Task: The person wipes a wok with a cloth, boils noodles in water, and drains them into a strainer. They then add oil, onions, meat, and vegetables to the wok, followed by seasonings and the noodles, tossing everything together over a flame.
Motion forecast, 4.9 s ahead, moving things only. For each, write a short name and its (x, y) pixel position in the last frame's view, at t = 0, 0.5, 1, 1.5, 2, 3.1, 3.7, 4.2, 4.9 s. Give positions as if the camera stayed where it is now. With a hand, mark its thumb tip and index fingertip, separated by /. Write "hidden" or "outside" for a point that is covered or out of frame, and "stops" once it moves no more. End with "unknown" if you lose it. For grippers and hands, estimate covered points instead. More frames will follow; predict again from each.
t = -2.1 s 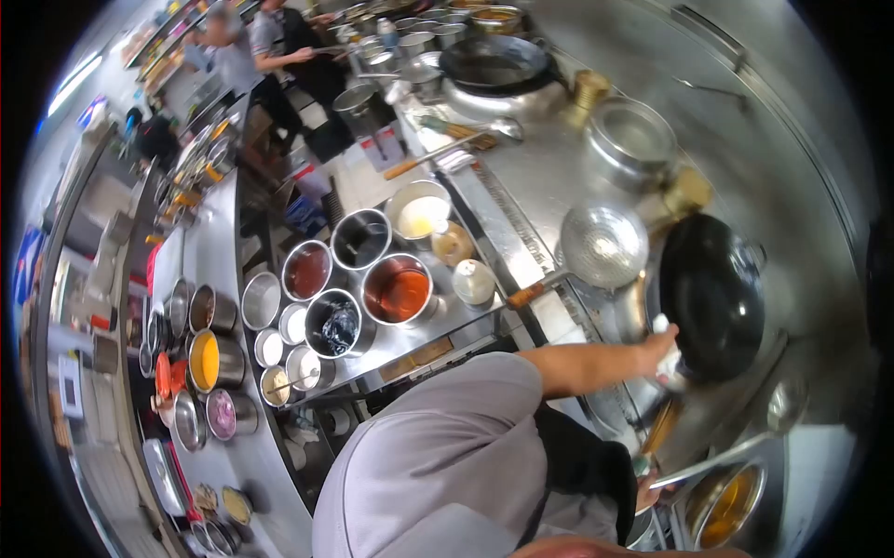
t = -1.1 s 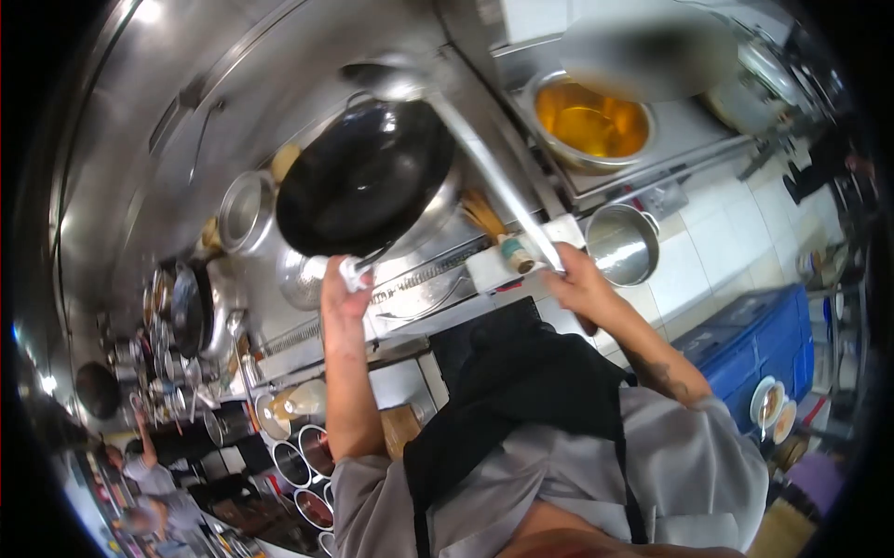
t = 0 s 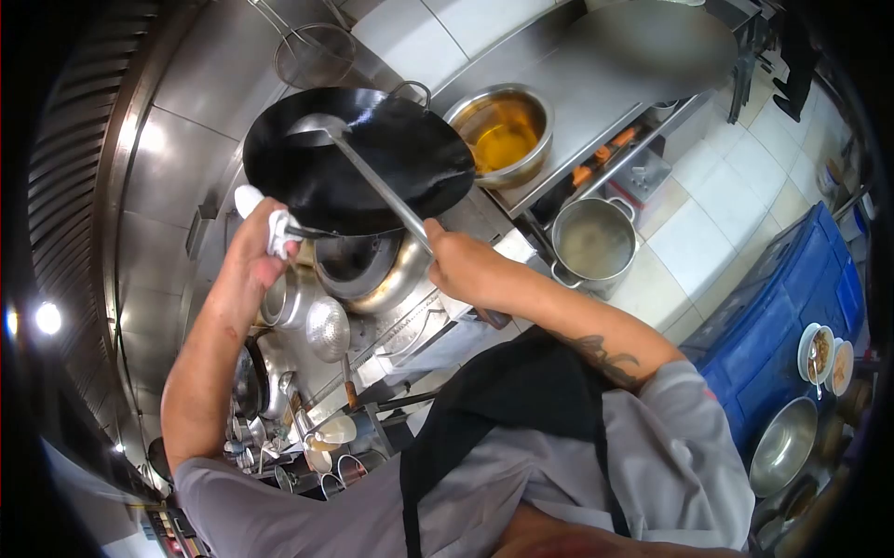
black wok: (358, 160) (354, 155) (322, 236) (306, 273) (321, 257) (243, 360) (247, 375) (264, 334) (282, 328)
long steel ladle: (381, 188) (381, 177) (338, 206) (376, 202) (435, 205) (457, 214) (471, 201) (472, 210) (460, 213)
white cloth: (277, 229) (276, 223) (315, 318) (335, 319) (354, 289) (293, 387) (295, 403) (312, 382) (325, 368)
left hand: (283, 203)/(284, 207) (281, 201)/(281, 203) (307, 302)/(307, 304) (328, 310)/(329, 306) (345, 280)/(351, 278) (284, 380)/(284, 380) (286, 397)/(286, 398) (303, 375)/(305, 376) (316, 358)/(317, 359)
right hand: (438, 263)/(438, 238) (436, 253)/(436, 229) (406, 256)/(398, 233) (431, 267)/(432, 248) (483, 257)/(482, 241) (493, 255)/(493, 240) (518, 247)/(517, 234) (512, 254)/(515, 236) (503, 259)/(501, 240)

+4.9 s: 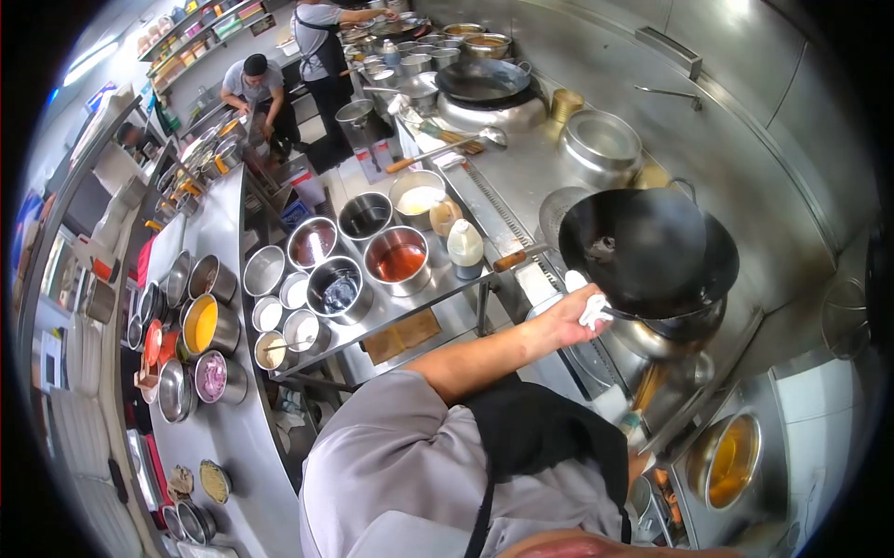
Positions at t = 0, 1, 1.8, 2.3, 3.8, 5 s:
black wok: (648, 252) (639, 250) (640, 248) (648, 254) (665, 276) (673, 259)
long steel ladle: (682, 412) (681, 411) (684, 411) (686, 406) (678, 410) (695, 398)
white cloth: (591, 306) (583, 304) (586, 306) (594, 316) (617, 328) (632, 288)
left hand: (603, 292)/(604, 298) (596, 288)/(599, 294) (600, 289)/(603, 295) (608, 298)/(611, 306) (632, 313)/(635, 320) (644, 286)/(645, 289)
right hand: (634, 448)/(648, 445) (636, 448)/(651, 444) (636, 446)/(650, 440) (637, 444)/(649, 439) (634, 449)/(647, 445) (653, 431)/(662, 430)

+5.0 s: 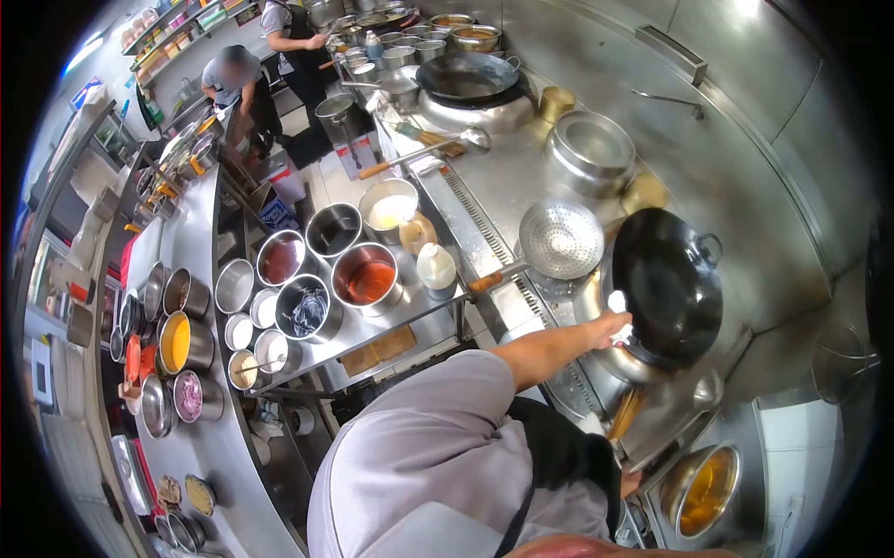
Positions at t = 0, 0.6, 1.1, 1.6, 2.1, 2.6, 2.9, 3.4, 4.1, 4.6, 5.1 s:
long steel ladle: (675, 434) (722, 314) (704, 316) (687, 242) (609, 153) (614, 150) (664, 191) (696, 317) (691, 384) (648, 386) (642, 390)
white cloth: (619, 321) (532, 313) (198, 254) (421, 284) (478, 283) (510, 289) (526, 309) (520, 307) (512, 306) stops
left hand: (633, 320)/(633, 322) (540, 336)/(539, 326) (242, 272)/(228, 253) (434, 295)/(424, 275) (482, 293)/(488, 259) (506, 301)/(510, 267) (516, 308)/(523, 279) (527, 308)/(534, 281) (501, 394)/(496, 394) (416, 387)/(422, 381) (230, 499)/(236, 496)
right hand: (629, 463)/(638, 462) (675, 360)/(679, 354) (682, 352)/(678, 342) (675, 282)/(675, 278) (602, 172)/(602, 179) (631, 154)/(617, 151) (687, 215)/(669, 206) (698, 355)/(691, 350) (651, 434)/(667, 424) (613, 425)/(614, 423) (606, 416)/(610, 414)

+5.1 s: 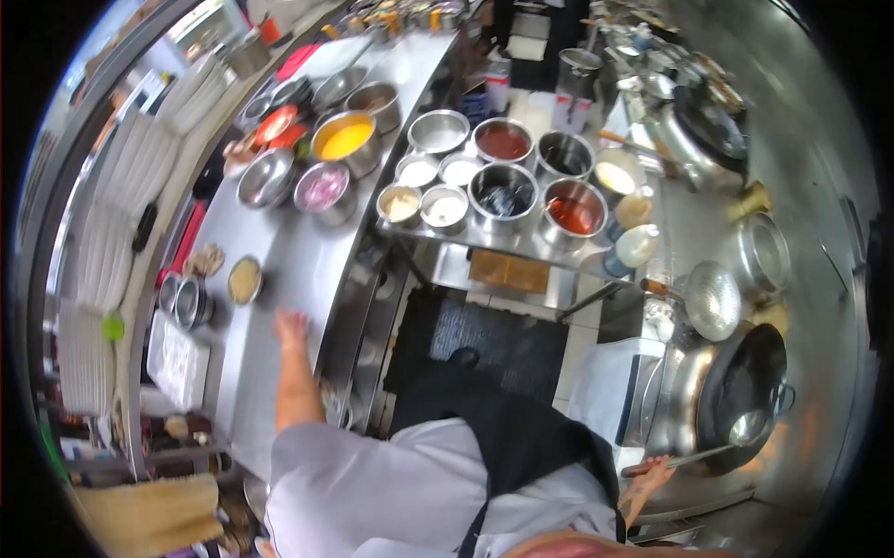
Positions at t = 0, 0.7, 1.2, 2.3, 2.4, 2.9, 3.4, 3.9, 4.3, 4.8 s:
long steel ladle: (704, 453) (699, 425) (720, 439) (755, 455) (756, 456) (741, 461) (727, 478) (716, 492) (744, 476) (749, 453)
small shallow steel bowl: (244, 280) (242, 271) (234, 235) (522, 284) (525, 286) (508, 259) (564, 311) (770, 419) (806, 411) (820, 363)
bunch of pale noodles: (243, 280) (242, 272) (233, 236) (503, 274) (507, 276) (517, 270) (554, 308) (747, 371) (776, 419) (780, 410)
left hand: (275, 306)/(281, 307) (241, 290)/(247, 290) (228, 260)/(234, 260) (459, 271)/(466, 267) (463, 272)/(468, 269) (474, 265)/(469, 272) (517, 297)/(511, 302) (728, 351)/(720, 353) (783, 395)/(785, 387) (792, 350)/(790, 342)
right hand: (667, 455)/(670, 456) (649, 445)/(656, 443) (677, 454)/(682, 452) (726, 490)/(724, 485) (728, 489)/(727, 487) (723, 490)/(722, 486) (694, 517)/(698, 509) (681, 524)/(685, 515) (714, 505)/(714, 503) (707, 471)/(720, 472)

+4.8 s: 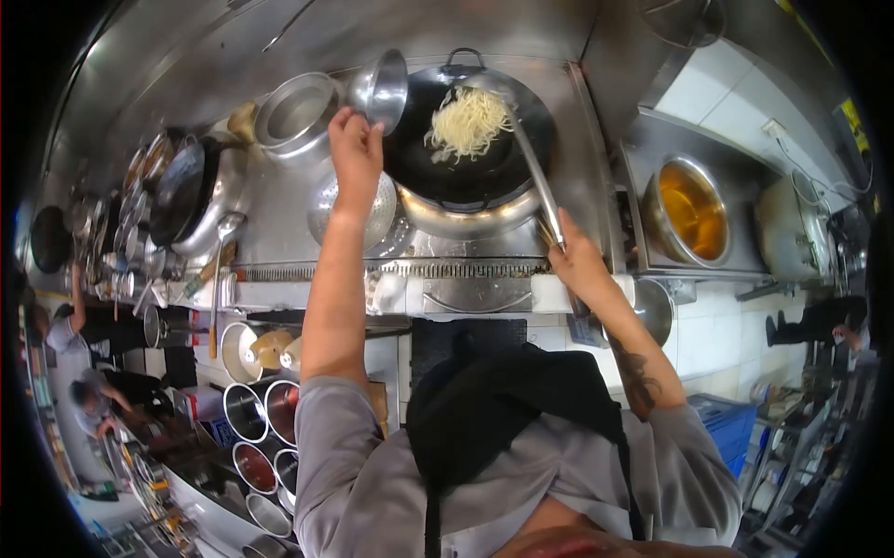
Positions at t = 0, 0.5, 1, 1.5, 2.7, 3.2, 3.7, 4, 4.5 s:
long steel ladle: (532, 165) (539, 170) (548, 153) (544, 168) (381, 96) (284, 134) (352, 91) (466, 118) (521, 161)
small shallow steel bowl: (380, 92) (256, 477) outside outside hidden hidden hidden hidden hidden
bunch of pale noodles: (468, 123) (465, 148) (457, 144) (457, 144) (457, 144) (457, 144) (457, 144) (457, 144) (474, 147)
left hand: (378, 126)/(367, 132) (277, 487)/(272, 482) outside (443, 340)/(438, 331) (468, 263)/(458, 234) (343, 359)/(332, 344) (378, 334)/(372, 319) (435, 321)/(433, 303) (478, 310)/(477, 294)
right hand: (556, 245)/(559, 211) (577, 231)/(575, 203) (569, 206)/(564, 191) (579, 234)/(572, 220) (413, 144)/(412, 138) (296, 139)/(298, 140) (382, 87)/(364, 97) (493, 153)/(488, 153) (550, 219)/(547, 204)

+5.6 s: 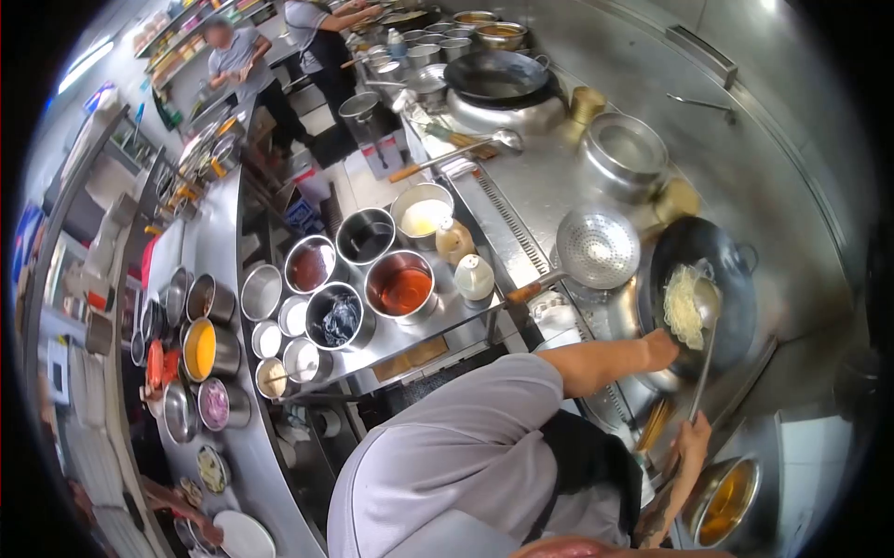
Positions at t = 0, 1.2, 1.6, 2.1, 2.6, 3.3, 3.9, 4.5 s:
bunch of pale noodles: (684, 304) (689, 312) (692, 310) (691, 311) (698, 312) (691, 311) (704, 311) (690, 309)
right hand: (686, 421)/(686, 413) (681, 414)/(685, 403) (685, 410)/(684, 407) (685, 399)/(685, 395) (681, 421)/(681, 418) (678, 415)/(677, 412) (676, 396)/(682, 389) (683, 396)/(684, 390)

